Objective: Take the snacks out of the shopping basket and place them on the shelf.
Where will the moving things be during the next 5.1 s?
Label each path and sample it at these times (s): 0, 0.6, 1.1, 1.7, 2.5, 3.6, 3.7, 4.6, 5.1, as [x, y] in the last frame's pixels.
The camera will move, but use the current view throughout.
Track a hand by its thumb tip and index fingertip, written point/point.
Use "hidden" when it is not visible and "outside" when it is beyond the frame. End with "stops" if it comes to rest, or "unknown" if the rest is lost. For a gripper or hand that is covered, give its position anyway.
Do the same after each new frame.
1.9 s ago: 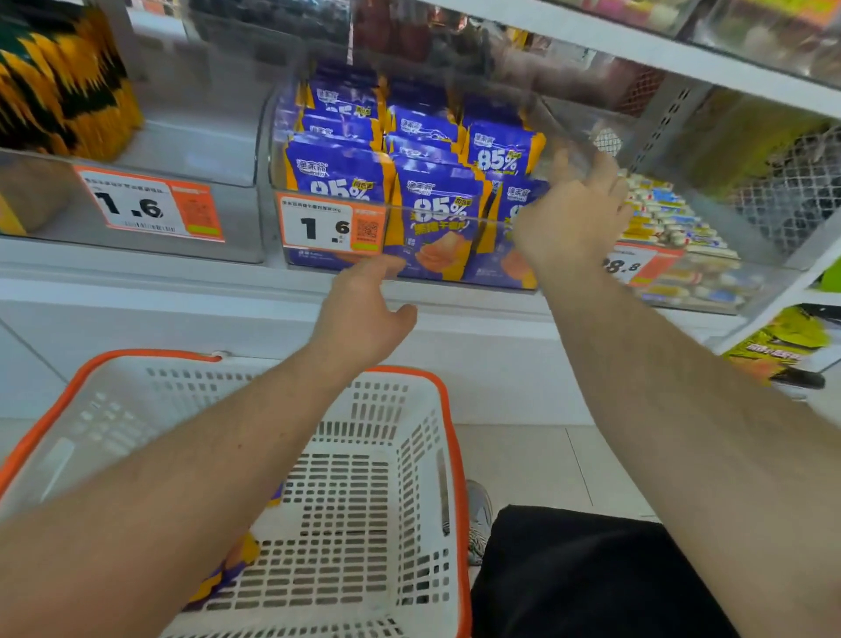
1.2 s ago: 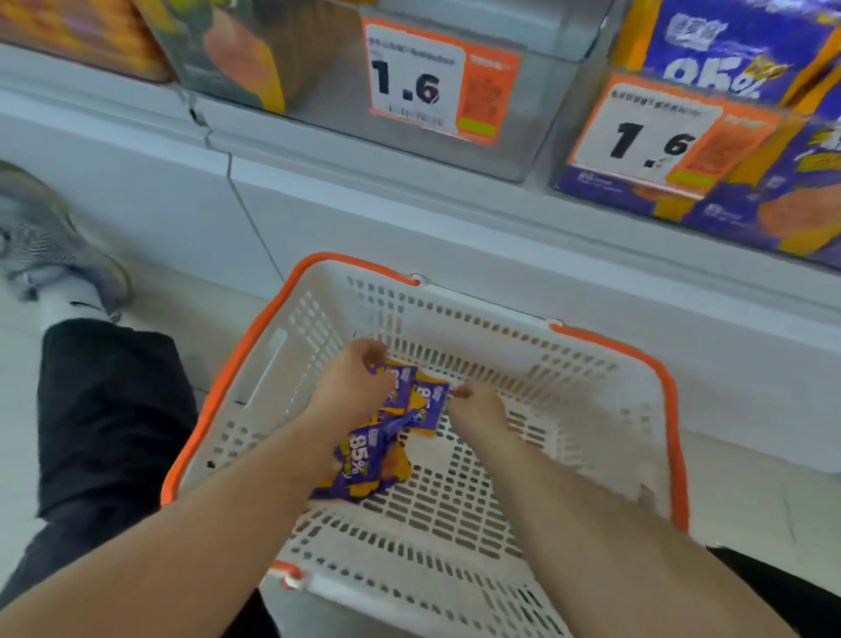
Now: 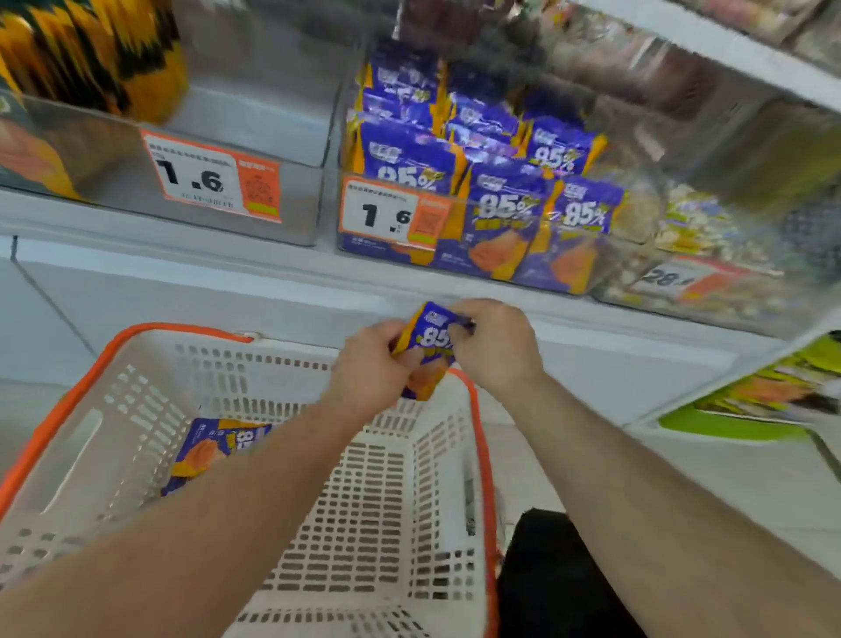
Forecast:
purple and yellow snack packet: [428, 349] [633, 175] [581, 251] [581, 251] [581, 251] [581, 251] [581, 251] hidden hidden
purple and yellow snack packet: hidden hidden hidden [224, 448] [320, 434] [651, 180] [617, 203] hidden hidden
left hand: [413, 349]/[417, 342] [464, 294]/[472, 198] [361, 373]/[351, 304] [200, 434]/[189, 414] [286, 441]/[269, 406] [468, 292]/[474, 191] [464, 295]/[473, 192] [225, 438]/[220, 387] [207, 447]/[198, 412]
right hand: [455, 326]/[446, 320] [672, 157]/[659, 138] [443, 271]/[440, 247] [247, 477]/[246, 475] [346, 406]/[336, 408] [670, 187]/[665, 159] [644, 194]/[638, 164] [289, 457]/[287, 472] [242, 467]/[234, 470]

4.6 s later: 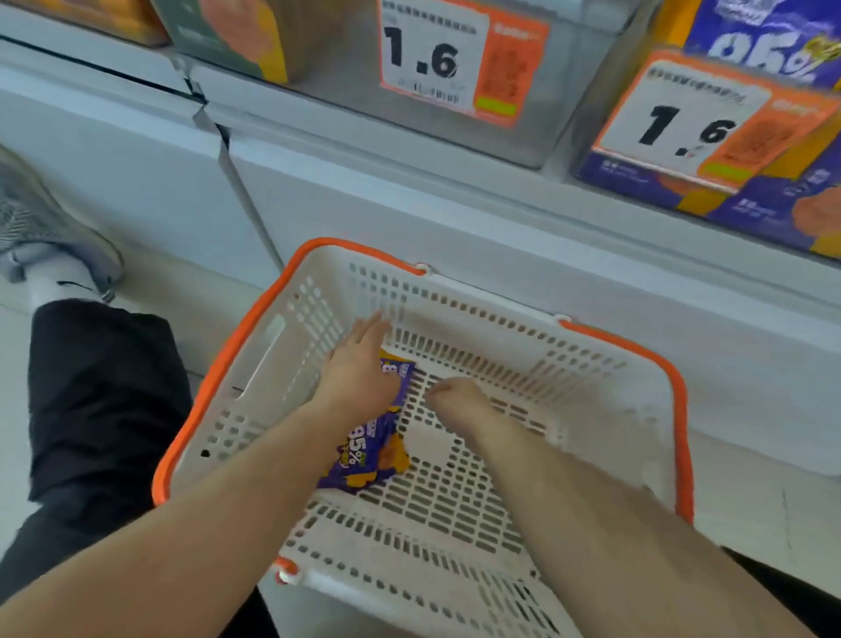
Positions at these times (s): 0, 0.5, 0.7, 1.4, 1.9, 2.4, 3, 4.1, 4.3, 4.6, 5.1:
purple and yellow snack packet: [392, 381] [363, 351] [399, 369] [511, 433] [612, 352] outside outside stops
purple and yellow snack packet: hidden hidden [400, 422] [480, 484] [474, 517] [474, 517] [474, 517] [447, 483] [440, 477] [491, 417] [690, 334]
left hand: [387, 370]/[386, 314] [368, 372]/[361, 334] [397, 380]/[399, 382] [495, 402]/[501, 419] [569, 348]/[551, 334] outside [741, 325]/[795, 205] [443, 402]/[446, 388] [455, 434]/[449, 405] [484, 429]/[481, 420] [647, 337]/[682, 319]
right hand: [438, 400]/[434, 415] [391, 395]/[383, 395] [418, 397]/[412, 396] [516, 457]/[509, 439] [608, 361]/[607, 355] outside outside [439, 464]/[476, 441] [460, 445]/[465, 423] [506, 397]/[505, 405] [719, 291]/[726, 263]

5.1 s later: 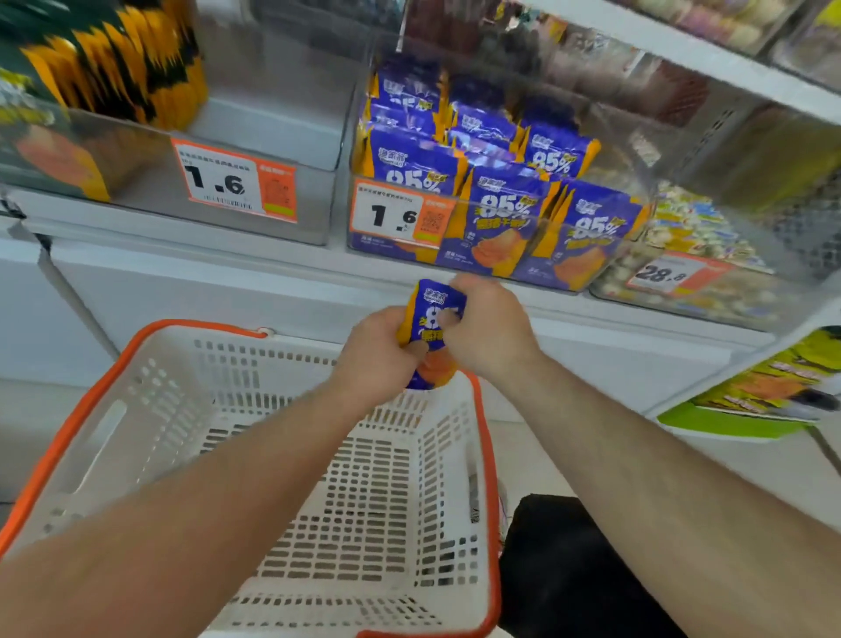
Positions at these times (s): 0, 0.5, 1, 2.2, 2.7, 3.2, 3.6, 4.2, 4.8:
purple and yellow snack packet: [431, 334] [557, 161] [590, 236] [590, 236] [590, 236] [590, 236] [590, 236] hidden hidden
purple and yellow snack packet: hidden hidden hidden [245, 508] [368, 411] [566, 221] [637, 182] [561, 232] [582, 241]
left hand: [417, 343]/[433, 328] [447, 259]/[445, 224] [417, 302]/[419, 270] [231, 512]/[225, 492] [358, 419]/[347, 388] [478, 300]/[485, 228] [477, 304]/[500, 215] [486, 290]/[500, 202] [294, 433]/[291, 386]
right hand: [441, 305]/[445, 289] [575, 145]/[588, 127] [510, 197]/[523, 172] [253, 502]/[249, 510] [377, 387]/[374, 378] [585, 221]/[589, 216] [666, 180]/[674, 166] [579, 227]/[597, 186] [340, 408]/[340, 409]

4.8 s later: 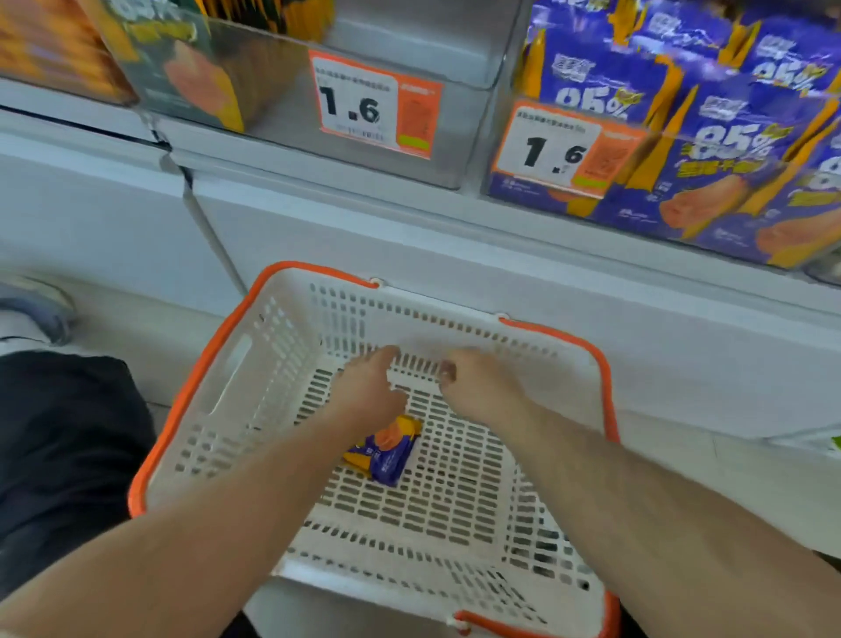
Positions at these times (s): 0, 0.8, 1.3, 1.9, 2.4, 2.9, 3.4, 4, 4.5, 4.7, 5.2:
purple and yellow snack packet: [381, 441] [380, 422] [412, 397] [588, 229] [610, 44] [556, 98] [587, 106] stops
purple and yellow snack packet: hidden hidden [385, 461] [385, 461] [385, 461] [385, 461] [385, 461] [380, 440] [389, 438] [426, 400] [608, 319]
left hand: [399, 391]/[397, 342] [361, 433]/[351, 422] [414, 395]/[424, 394] [555, 213]/[565, 197] [486, 185]/[503, 169] [462, 256]/[480, 237] [411, 328]/[419, 315] [362, 442]/[355, 425] [382, 420]/[379, 419] [424, 386]/[424, 388] [625, 283]/[632, 286]
right hand: [446, 372]/[445, 373] [384, 448]/[385, 439] [426, 406]/[410, 375] [595, 221]/[603, 201] outside [599, 44]/[595, 49] [482, 235]/[490, 205] [394, 443]/[396, 441] [417, 432]/[418, 421] [435, 401]/[427, 373] [605, 314]/[604, 284]

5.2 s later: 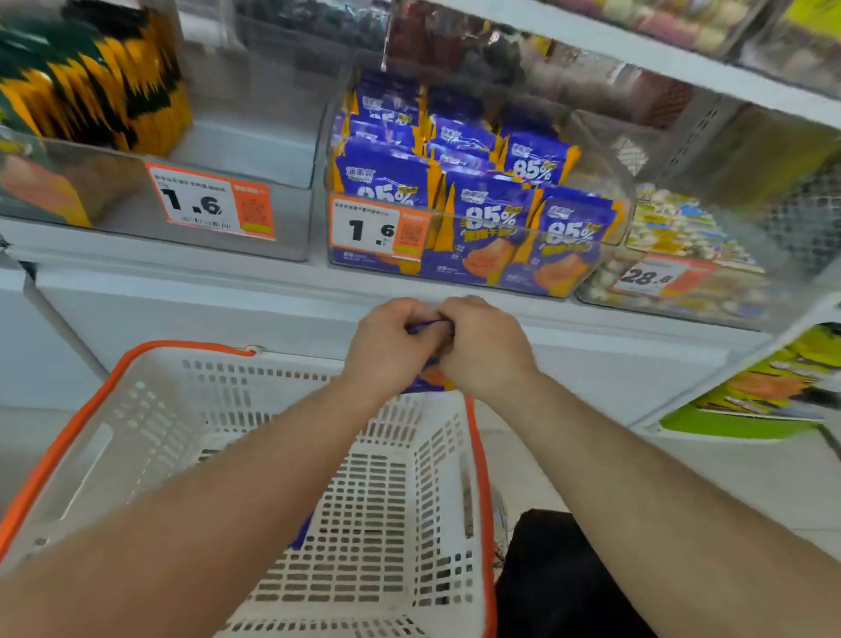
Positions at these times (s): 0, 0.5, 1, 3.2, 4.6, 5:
purple and yellow snack packet: [428, 353] [614, 180] [552, 238] stops
left hand: [445, 322]/[448, 325] [497, 265]/[501, 248] [480, 305]/[486, 291] [548, 187]/[543, 199] [560, 152]/[562, 142] [573, 158]/[563, 155]
right hand: [438, 349]/[435, 325] [623, 169]/[636, 148] [569, 224]/[578, 219] [564, 232]/[555, 181] [549, 220]/[567, 150] [550, 221]/[567, 154]

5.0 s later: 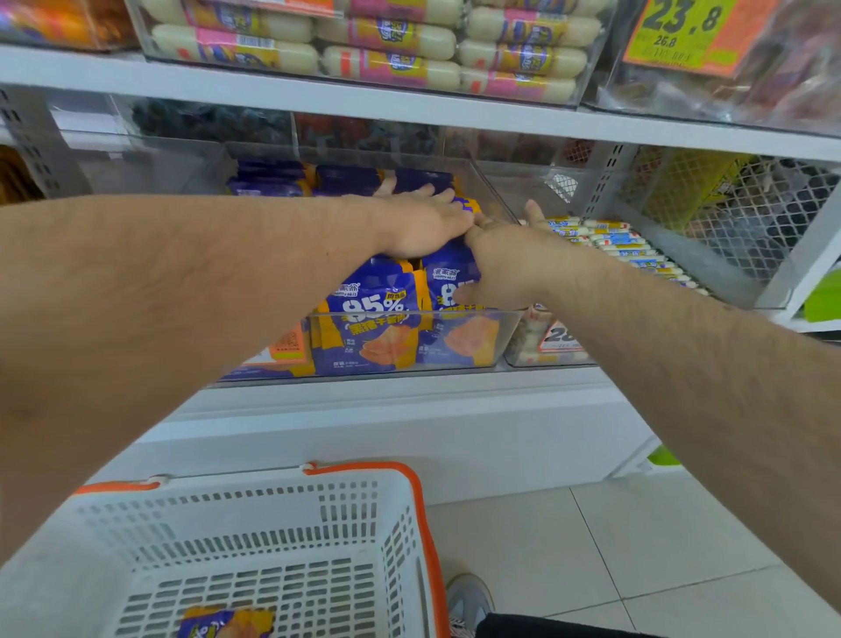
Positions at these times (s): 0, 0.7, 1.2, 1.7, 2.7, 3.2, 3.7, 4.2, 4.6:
purple and yellow snack packet: [226, 624] [226, 624] [226, 624] [226, 624] outside [273, 538] [440, 297] [449, 306] [456, 319]
left hand: [462, 221]/[459, 215] [408, 263]/[430, 237] [389, 345]/[415, 322] [250, 515]/[267, 488] outside [264, 524]/[263, 521] [352, 383]/[374, 349] [358, 386]/[387, 348] [357, 293]/[338, 242]
right hand: [452, 291]/[460, 215] [458, 266]/[477, 249] [448, 255]/[465, 240] [246, 460]/[254, 459] outside [272, 508]/[267, 484] [454, 271]/[462, 257] [460, 284]/[463, 254] [367, 219]/[352, 225]

